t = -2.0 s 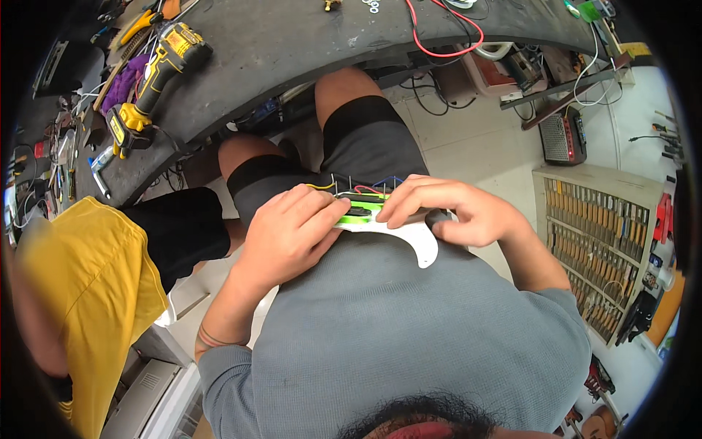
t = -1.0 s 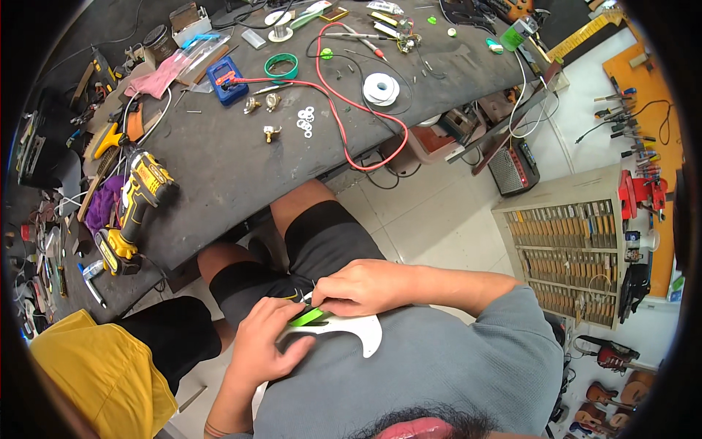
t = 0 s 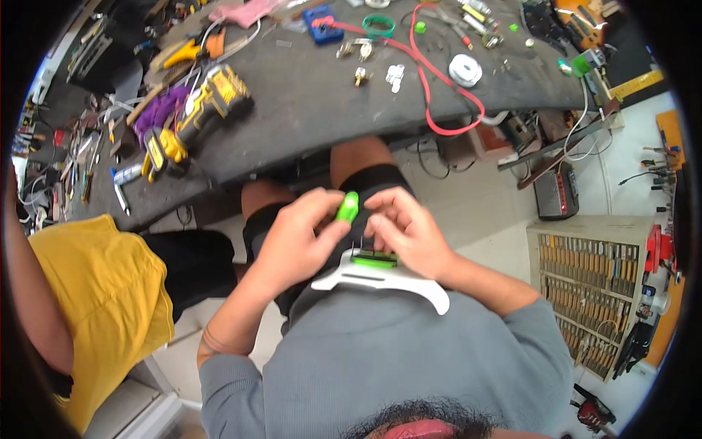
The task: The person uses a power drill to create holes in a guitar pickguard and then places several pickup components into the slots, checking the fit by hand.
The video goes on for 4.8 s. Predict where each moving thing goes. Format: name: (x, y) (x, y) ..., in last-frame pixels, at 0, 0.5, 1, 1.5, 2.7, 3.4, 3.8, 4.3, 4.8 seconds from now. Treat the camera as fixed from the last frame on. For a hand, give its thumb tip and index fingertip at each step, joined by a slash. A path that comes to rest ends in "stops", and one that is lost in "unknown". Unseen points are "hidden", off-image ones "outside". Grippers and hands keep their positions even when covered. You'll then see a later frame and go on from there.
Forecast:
white guitar pickguard: (384, 279) (363, 276) (387, 230) (346, 202) (315, 191) stops
green pickup with yellow wire: (348, 207) (318, 180) (294, 80) (283, 83) (306, 72) (308, 83) (295, 88) stops
left hand: (345, 226)/(346, 205) (317, 182)/(323, 167) (295, 75)/(301, 71) (277, 81)/(281, 73) (292, 84)/(297, 68) (282, 102)/(298, 83) (272, 33)/(279, 17) (285, 41)/(285, 39) (228, 96)/(226, 79)
right hand: (376, 219)/(369, 209) (382, 306)/(368, 279) (405, 231)/(387, 217) (344, 181)/(327, 175) (341, 136)/(319, 126) (506, 72)/(505, 63) (509, 72)/(511, 72) (530, 74)/(527, 72) (521, 104)/(520, 102)

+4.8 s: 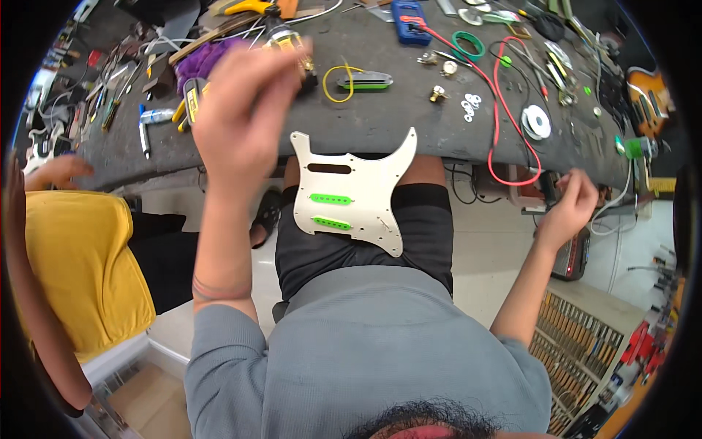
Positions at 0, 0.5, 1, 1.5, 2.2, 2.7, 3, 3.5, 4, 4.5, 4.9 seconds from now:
white guitar pickguard: (351, 194) (362, 196) (365, 197) (365, 216) (345, 267) (345, 272) (345, 274) (340, 277) (337, 269) (336, 272) (343, 266)
green pickup with yellow wire: (365, 81) (365, 81) (365, 81) (365, 81) (365, 81) (365, 81) (365, 81) (365, 81) (365, 81) (360, 87) (349, 194)
long silver screw: hidden hidden hidden (348, 200) (335, 257) (334, 261) (334, 264) (334, 260) (342, 248) (342, 252) (346, 246)
left hand: (296, 74)/(302, 55) (342, 186)/(346, 174) (345, 190)/(354, 178) (349, 221)/(342, 191) (322, 271)/(322, 267) (319, 272)/(322, 269) (320, 272)/(322, 271) (318, 274)/(319, 271) (319, 273)/(322, 273) (321, 278)/(323, 274) (325, 272)/(326, 269)
right hand: (572, 173)/(572, 170) (390, 174)/(384, 172) (369, 172)/(352, 173) (355, 190)/(352, 192) (348, 222)/(348, 222) (345, 231)/(344, 227) (342, 248)/(340, 234) (334, 269)/(315, 227) (383, 121)/(379, 100) (379, 96)/(381, 84) (373, 194)/(362, 192)

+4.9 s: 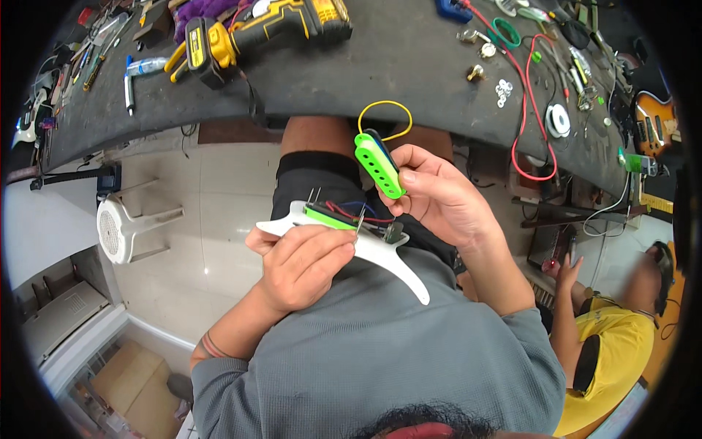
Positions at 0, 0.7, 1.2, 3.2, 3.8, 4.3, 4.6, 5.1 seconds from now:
white guitar pickguard: (366, 246) (366, 250) (360, 252) (347, 271) (343, 266) (345, 264) stops
green pickup with yellow wire: (378, 165) (331, 206) (325, 215) (321, 242) (320, 238) (319, 242) (323, 237) (324, 240)
long silver screw: (360, 222) (359, 231) (355, 239) hidden hidden hidden hidden hidden
left hand: (337, 251)/(345, 248) (348, 253)/(347, 247) (347, 257)/(346, 261) (348, 282)/(350, 271) (346, 278)/(351, 267) (346, 272)/(351, 262) (345, 265)/(349, 257) (349, 272)/(350, 261)
right hand: (408, 168)/(390, 164) (355, 202)/(352, 199) (352, 212)/(355, 208) (354, 255)/(354, 243) (353, 246)/(345, 233) (353, 245)/(339, 236) (366, 234)/(343, 229) (370, 242)/(341, 233)

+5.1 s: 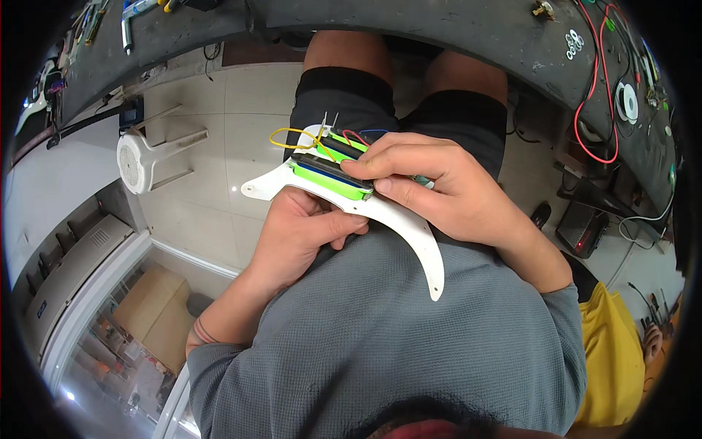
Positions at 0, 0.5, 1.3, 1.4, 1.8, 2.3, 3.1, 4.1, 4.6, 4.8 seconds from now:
white guitar pickguard: (360, 207) (360, 198) (359, 196) (359, 197) (360, 194) (360, 192) (353, 189) (363, 177) (362, 189) (355, 201)
green pickup with yellow wire: (331, 177) (333, 169) (332, 168) (332, 168) (332, 165) (332, 165) (321, 158) (332, 144) (334, 157) (329, 171)
left hand: (358, 216)/(362, 203) (365, 206)/(367, 201) (356, 206)/(371, 205) (358, 207)/(371, 203) (362, 206)/(372, 197) (364, 204)/(365, 195) (347, 195)/(353, 187) (138, 49)/(144, 40) (147, 6)/outside outside
right hand: (387, 186)/(353, 170) (385, 178)/(357, 164) (382, 170)/(355, 158) (383, 170)/(356, 158) (382, 167)/(355, 156) (382, 170)/(358, 157) (356, 180)/(371, 173) (360, 153)/(364, 143) (362, 156)/(354, 142) (356, 177)/(350, 159)

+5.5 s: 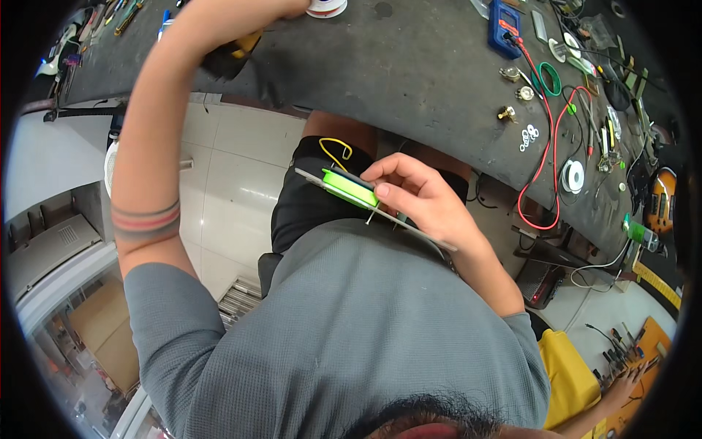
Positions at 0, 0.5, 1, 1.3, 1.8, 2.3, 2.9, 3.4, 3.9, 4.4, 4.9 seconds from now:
white guitar pickguard: (375, 211) (373, 194) (369, 188) (370, 189) (370, 190) (370, 193) (369, 195) (364, 199) (361, 199) stops
green pickup with yellow wire: (351, 188) (355, 157) (350, 154) (350, 156) (348, 158) (348, 150) (347, 157) (345, 160) (340, 171) (343, 168) (337, 175)
yellow and black cordless drill: (233, 53) (145, 208) (288, 292) (295, 289) (296, 290) (296, 291) (297, 292) (269, 303) outside outside outside
long silver screw: (370, 218) (376, 190) (373, 175) (372, 177) (371, 179) (371, 182) (370, 187) (366, 193) (363, 194) (364, 192) (347, 195)
left hand: (300, 5)/outside (172, 234)/(166, 176) (283, 294)/(277, 270) (297, 293)/(286, 271) (298, 293)/(288, 271) (288, 294)/(289, 270) (289, 294)/(292, 271) (269, 303)/(248, 288) (247, 19)/outside (289, 14)/outside (313, 176)/(315, 150)
right hand: (374, 189)/(362, 180) (384, 157)/(367, 151) (379, 152)/(362, 145) (379, 153)/(362, 144) (378, 156)/(364, 148) (378, 159)/(378, 160) (376, 163)/(378, 166) (375, 167)/(377, 166) (368, 170)/(367, 169) (372, 165)/(371, 170) (364, 180)/(366, 182)

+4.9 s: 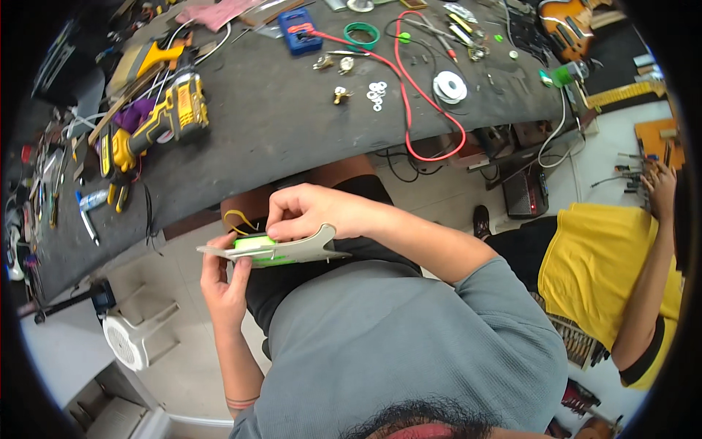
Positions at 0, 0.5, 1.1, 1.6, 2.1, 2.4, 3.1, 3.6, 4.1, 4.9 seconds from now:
white guitar pickguard: (283, 251) (279, 246) (282, 245) (287, 233) (288, 221) (289, 227) (286, 224) stops
green pickup with yellow wire: (254, 245) (249, 239) (254, 234) (256, 219) (264, 198) (265, 203) (259, 197) (261, 195) (258, 193) (257, 190)
long silver screw: (272, 255) (268, 248) (277, 246) (281, 223) (288, 195) (290, 198) (286, 188) (285, 185) stops
left hand: (241, 257)/(231, 236) (229, 252)/(223, 239) (235, 244)/(226, 223) (234, 224)/(234, 207) (241, 197)/(246, 189) (242, 202)/(248, 192) (237, 204)/(243, 189) (245, 206)/(247, 194) (238, 203)/(241, 189) (232, 205)/(239, 189)
right hand: (269, 236)/(276, 235) (353, 175)/(341, 177) (478, 89)/(482, 86) (500, 85)/(501, 85) (514, 95)/(514, 86) (388, 170)/(375, 179) (295, 194)/(285, 184) (297, 190)/(286, 182) stops

